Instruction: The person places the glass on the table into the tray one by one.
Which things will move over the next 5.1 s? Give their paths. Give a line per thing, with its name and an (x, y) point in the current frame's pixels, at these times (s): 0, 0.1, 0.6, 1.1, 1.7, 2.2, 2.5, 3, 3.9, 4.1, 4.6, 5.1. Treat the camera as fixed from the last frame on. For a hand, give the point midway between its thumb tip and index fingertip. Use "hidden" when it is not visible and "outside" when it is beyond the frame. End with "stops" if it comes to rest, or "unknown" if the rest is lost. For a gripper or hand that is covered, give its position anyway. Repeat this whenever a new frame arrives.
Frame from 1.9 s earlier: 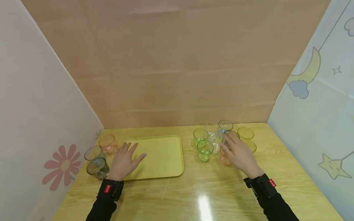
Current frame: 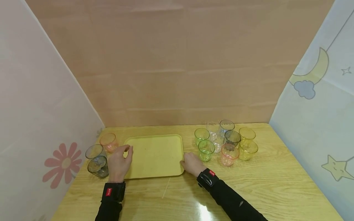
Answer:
dark gray glass: (99, 167) (99, 167) (99, 167) (99, 167) (99, 167) (99, 167) (99, 165) (100, 165) (115, 155) (117, 152) (124, 147) (125, 142)
left hand: (132, 148) (131, 148) (119, 151) (111, 153) (102, 159) (98, 165) (97, 167) (98, 167) (117, 153) (120, 149) (126, 145) (128, 141)

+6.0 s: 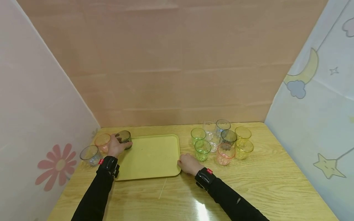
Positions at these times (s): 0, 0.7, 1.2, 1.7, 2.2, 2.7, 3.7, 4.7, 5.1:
left hand: (125, 139) (123, 138) (121, 135) (116, 133) (115, 136) (102, 141) (84, 148) (90, 154) (90, 156)

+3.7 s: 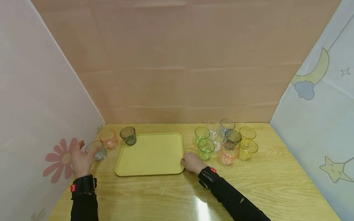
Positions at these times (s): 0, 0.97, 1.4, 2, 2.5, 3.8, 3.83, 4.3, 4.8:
light blue glass: (96, 151) (97, 151) (97, 151) (97, 150) (102, 149) (124, 149) stops
left hand: (89, 144) (95, 149) (95, 151) (99, 148) (106, 147) (126, 148) stops

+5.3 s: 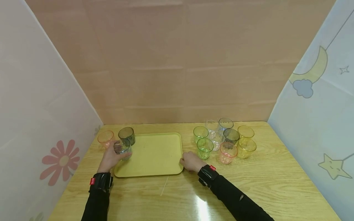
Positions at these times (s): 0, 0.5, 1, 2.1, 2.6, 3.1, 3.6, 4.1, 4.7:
pink glass: (107, 139) (107, 139) (107, 139) (107, 139) (107, 140) (107, 141) (106, 142) (103, 143) (101, 148)
left hand: (126, 147) (121, 145) (109, 141) (100, 141) (103, 139) (107, 138) (107, 140) (103, 143) (103, 146)

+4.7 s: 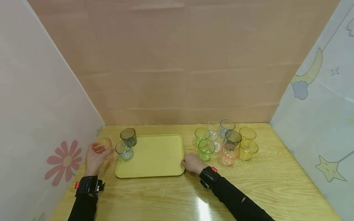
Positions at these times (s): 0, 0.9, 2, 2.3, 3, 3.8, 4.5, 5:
pink glass: (103, 149) (105, 158) (117, 165) stops
left hand: (105, 147) (110, 156) (121, 164) (122, 165) (122, 165) (110, 155) (118, 162) (118, 164)

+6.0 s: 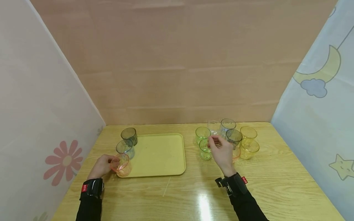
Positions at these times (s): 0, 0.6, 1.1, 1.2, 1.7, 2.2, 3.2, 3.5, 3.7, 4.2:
pink glass: (232, 154) (232, 154) (232, 154) (228, 154) (227, 155) (229, 147) (216, 139) (201, 138) (192, 138) (174, 136)
right hand: (213, 140) (233, 141) (231, 145) (230, 145) (228, 153) (230, 142) (216, 136) (200, 135) (189, 136) (172, 132)

